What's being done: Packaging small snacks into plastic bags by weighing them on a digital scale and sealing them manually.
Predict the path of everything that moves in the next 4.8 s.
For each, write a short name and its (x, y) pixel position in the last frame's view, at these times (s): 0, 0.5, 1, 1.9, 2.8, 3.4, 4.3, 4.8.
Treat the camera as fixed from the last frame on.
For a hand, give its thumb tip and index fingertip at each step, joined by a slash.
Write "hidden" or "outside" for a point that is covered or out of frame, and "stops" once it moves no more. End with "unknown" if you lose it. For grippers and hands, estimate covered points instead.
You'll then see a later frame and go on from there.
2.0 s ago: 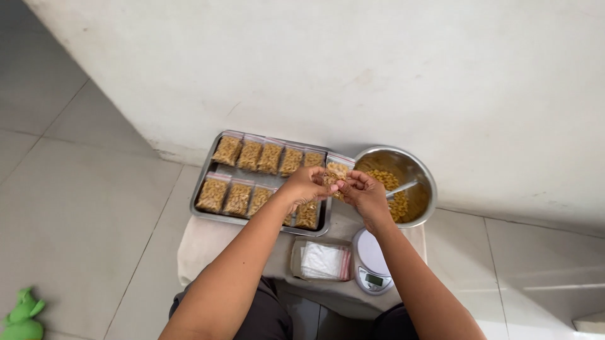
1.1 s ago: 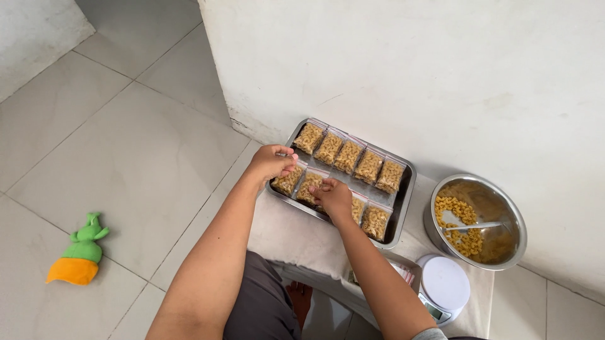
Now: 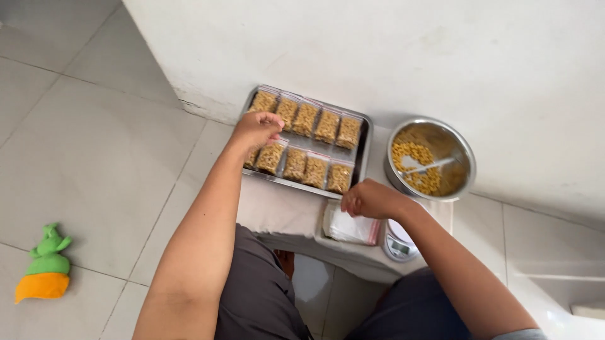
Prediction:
small clear zip bag: (352, 227) (362, 226) (440, 176) (445, 151) (454, 142) (455, 151) (461, 144) (450, 130)
metal spoon: (427, 167) (427, 167) (427, 167) (427, 167) (427, 167) (427, 167) (414, 180) (428, 157)
left hand: (281, 128)/(279, 121) (342, 125)/(342, 116) (404, 181)/(395, 178) (404, 166)/(396, 164) (403, 150)/(399, 156) (407, 172)/(427, 145) (414, 163)/(415, 141) (409, 155)/(405, 132)
right hand: (355, 212)/(351, 214) (363, 224)/(358, 224) (415, 172)/(409, 175) (409, 158)/(406, 157) (415, 157)/(407, 155) (415, 160)/(421, 160) (411, 180)/(406, 177) (434, 172)/(428, 175)

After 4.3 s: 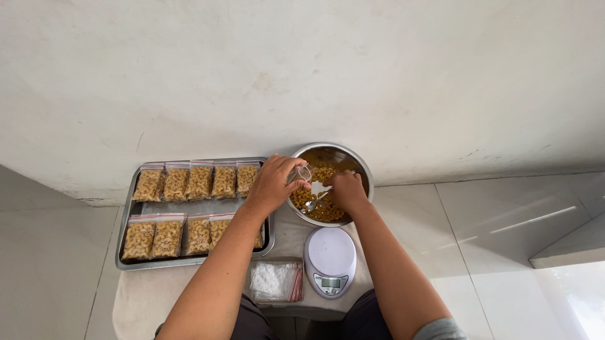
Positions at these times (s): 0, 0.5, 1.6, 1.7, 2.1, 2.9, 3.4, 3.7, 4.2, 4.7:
small clear zip bag: (302, 175) (292, 169) (307, 175) (306, 178) (317, 186) (316, 186) (313, 183) (309, 180) stops
metal spoon: (320, 198) (321, 172) (341, 196) (346, 194) (361, 190) (355, 187) (356, 180) (345, 191) (328, 206) (343, 188)
left hand: (312, 184)/(306, 163) (303, 179)/(295, 157) (311, 183)/(304, 165) (312, 186)/(304, 168) (321, 199)/(317, 181) (321, 200)/(317, 179) (320, 195)/(314, 174) (318, 193)/(311, 171) (314, 191)/(308, 170) (313, 192)/(308, 171)
right hand: (332, 191)/(327, 190) (347, 177)/(344, 181) (356, 191)/(348, 192) (360, 190)/(354, 192) (364, 188)/(364, 188) (362, 182)/(361, 183) (370, 175)/(366, 175) (359, 185)/(359, 189) (341, 203)/(334, 205) (363, 188)/(356, 185)

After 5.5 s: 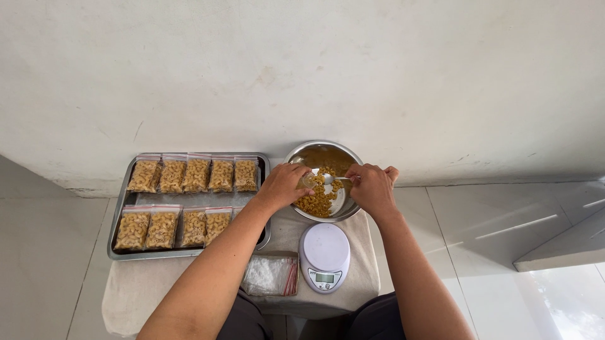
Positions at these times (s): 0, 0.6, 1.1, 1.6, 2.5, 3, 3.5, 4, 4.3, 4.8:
small clear zip bag: (306, 180) (308, 180) (306, 177) (301, 169) (306, 177) (305, 179) (305, 179) (305, 178) (301, 172) (299, 171)
metal spoon: (340, 178) (338, 175) (345, 176) (324, 201) (344, 176) (338, 175) (336, 174) (333, 169) (336, 188) (324, 201)
left hand: (312, 192)/(309, 173) (313, 192)/(309, 172) (313, 187)/(306, 168) (308, 178)/(299, 160) (312, 186)/(306, 168) (311, 189)/(307, 169) (310, 190)/(307, 169) (311, 189)/(306, 170) (307, 177)/(299, 163) (306, 177)/(299, 162)
right hand: (355, 181)/(350, 181) (355, 178)/(349, 179) (361, 179)/(356, 177) (333, 199)/(324, 203) (357, 180)/(352, 178) (352, 178)/(347, 178) (351, 176)/(345, 176) (353, 174)/(344, 172) (352, 191)/(346, 191) (335, 200)/(325, 201)

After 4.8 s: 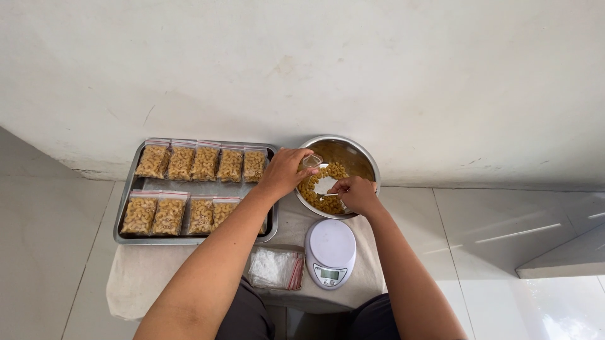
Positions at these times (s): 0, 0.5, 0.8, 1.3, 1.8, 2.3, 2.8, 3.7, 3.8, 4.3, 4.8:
small clear zip bag: (310, 162) (313, 168) (316, 173) (317, 173) (317, 173) (317, 173) (315, 163) (317, 170) stops
metal spoon: (332, 195) (351, 181) (353, 173) (350, 171) (348, 169) (348, 166) (338, 200) (354, 171) (352, 169) (349, 167) (347, 166)
left hand: (317, 169)/(310, 154) (318, 176)/(313, 160) (323, 185)/(318, 166) (323, 186)/(318, 168) (324, 185)/(318, 167) (323, 183)/(318, 167) (320, 168)/(314, 157) (323, 179)/(317, 163) stops
right hand: (344, 194)/(333, 195) (366, 185)/(357, 182) (366, 181)/(358, 176) (366, 176)/(357, 173) (366, 176)/(356, 172) (370, 174)/(358, 169) (352, 200)/(344, 204) (369, 178)/(360, 174) (368, 176)/(358, 171) (366, 176)/(355, 170) (367, 174)/(354, 167)

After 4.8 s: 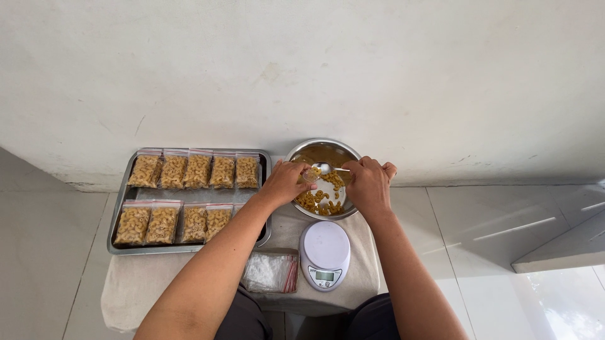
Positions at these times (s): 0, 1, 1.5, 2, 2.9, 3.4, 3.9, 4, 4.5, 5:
small clear zip bag: (309, 176) (304, 164) (297, 164) (309, 176) (312, 174) (325, 210) (323, 204) (320, 200) (312, 194) (310, 200)
metal spoon: (337, 169) (327, 201) (330, 193) (340, 170) (364, 175) (372, 197) (346, 215) (339, 218) stops
left hand: (316, 186)/(308, 170) (311, 168)/(304, 159) (305, 167)/(298, 156) (315, 184)/(310, 170) (319, 177)/(316, 165) (329, 218)/(328, 202) (327, 209)/(323, 195) (326, 204)/(322, 190) (318, 197)/(314, 184) (317, 202)/(313, 188)
right hand: (357, 176)/(344, 170) (343, 200)/(336, 202) (342, 195)/(333, 193) (358, 177)/(347, 171) (382, 185)/(372, 179) (390, 202)/(383, 199) (345, 228)/(352, 222) (331, 242)/(345, 221) (321, 257)/(344, 222) (322, 257)/(343, 221)

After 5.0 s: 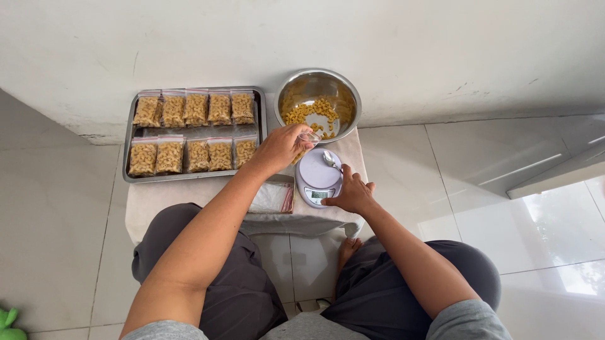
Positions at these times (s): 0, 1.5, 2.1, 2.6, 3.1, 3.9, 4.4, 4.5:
small clear zip bag: (305, 143) (321, 153) (312, 140) (309, 137) (308, 137) (313, 138) stops
metal spoon: (337, 165) (374, 153) (339, 162) stops
left hand: (313, 144)/(309, 131) (326, 160)/(322, 145) (320, 147)/(316, 131) (315, 143)/(311, 128) (315, 143)/(311, 129) (320, 144)/(315, 129) stops
right hand: (322, 202)/(343, 167) (384, 157)/(380, 157) (322, 200)/(346, 167) (318, 204)/(343, 171) (322, 202)/(341, 169) (322, 199)/(343, 169) (324, 201)/(343, 170) (329, 199)/(345, 169)

